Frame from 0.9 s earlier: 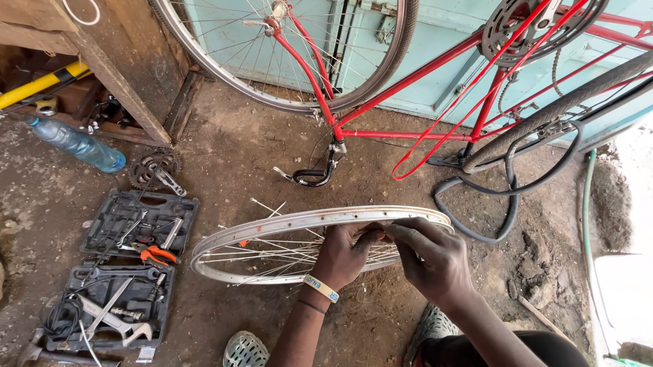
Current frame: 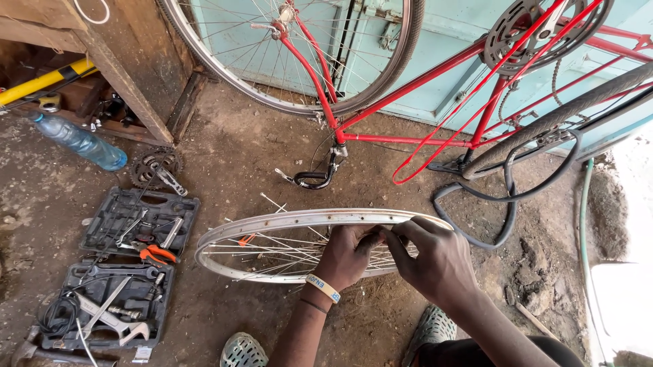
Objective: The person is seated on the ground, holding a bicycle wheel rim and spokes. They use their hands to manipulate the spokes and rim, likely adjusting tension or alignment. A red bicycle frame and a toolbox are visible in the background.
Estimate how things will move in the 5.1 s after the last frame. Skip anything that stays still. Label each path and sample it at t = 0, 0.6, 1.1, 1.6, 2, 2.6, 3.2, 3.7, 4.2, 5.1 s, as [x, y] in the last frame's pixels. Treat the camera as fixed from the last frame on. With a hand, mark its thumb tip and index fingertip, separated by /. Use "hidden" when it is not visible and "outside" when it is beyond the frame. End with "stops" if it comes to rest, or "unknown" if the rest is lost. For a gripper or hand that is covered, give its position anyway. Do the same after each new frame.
silver spoked bicycle wheel without tire: [324, 248] [325, 244] [326, 244] [327, 242] [329, 241] [329, 240] [337, 234] [345, 229] [353, 240] [342, 245]
left hand: [384, 236]/[394, 231] [381, 244]/[390, 211] [388, 236]/[393, 236] [377, 243]/[393, 215] [386, 236]/[397, 224] [385, 227]/[389, 212] [325, 209]/[336, 208] [395, 224]/[401, 228] [393, 230]/[398, 238] [366, 220]/[367, 211]
right hand: [386, 234]/[391, 236] [377, 245]/[401, 239] [388, 238]/[393, 233] [380, 241]/[405, 242] [385, 238]/[400, 238] [403, 242]/[424, 225] [417, 220]/[426, 211] [421, 229]/[423, 214] [429, 223]/[426, 202] [385, 206]/[390, 207]

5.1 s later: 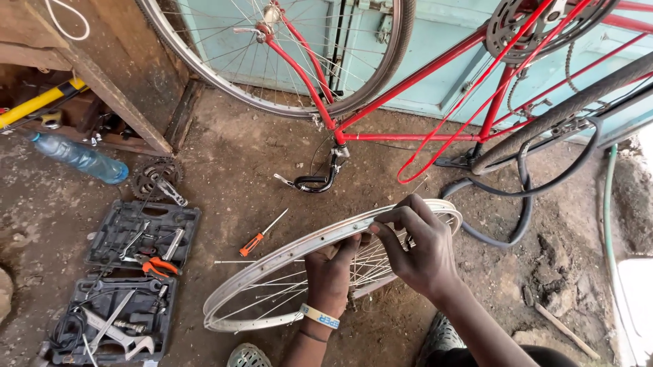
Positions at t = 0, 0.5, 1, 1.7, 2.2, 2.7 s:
silver spoked bicycle wheel without tire: [333, 265] [347, 261] [359, 253] [357, 252] [352, 252] [350, 252]
left hand: [360, 235]/[360, 225] [374, 237]/[376, 226] [389, 231]/[380, 225] [382, 232]/[383, 222] [375, 230]/[369, 223] [375, 231]/[360, 224]
right hand: [375, 224]/[381, 224] [397, 222]/[406, 226] [408, 219]/[415, 222] [409, 219]/[415, 223] [427, 206]/[430, 222] [423, 207]/[426, 221]

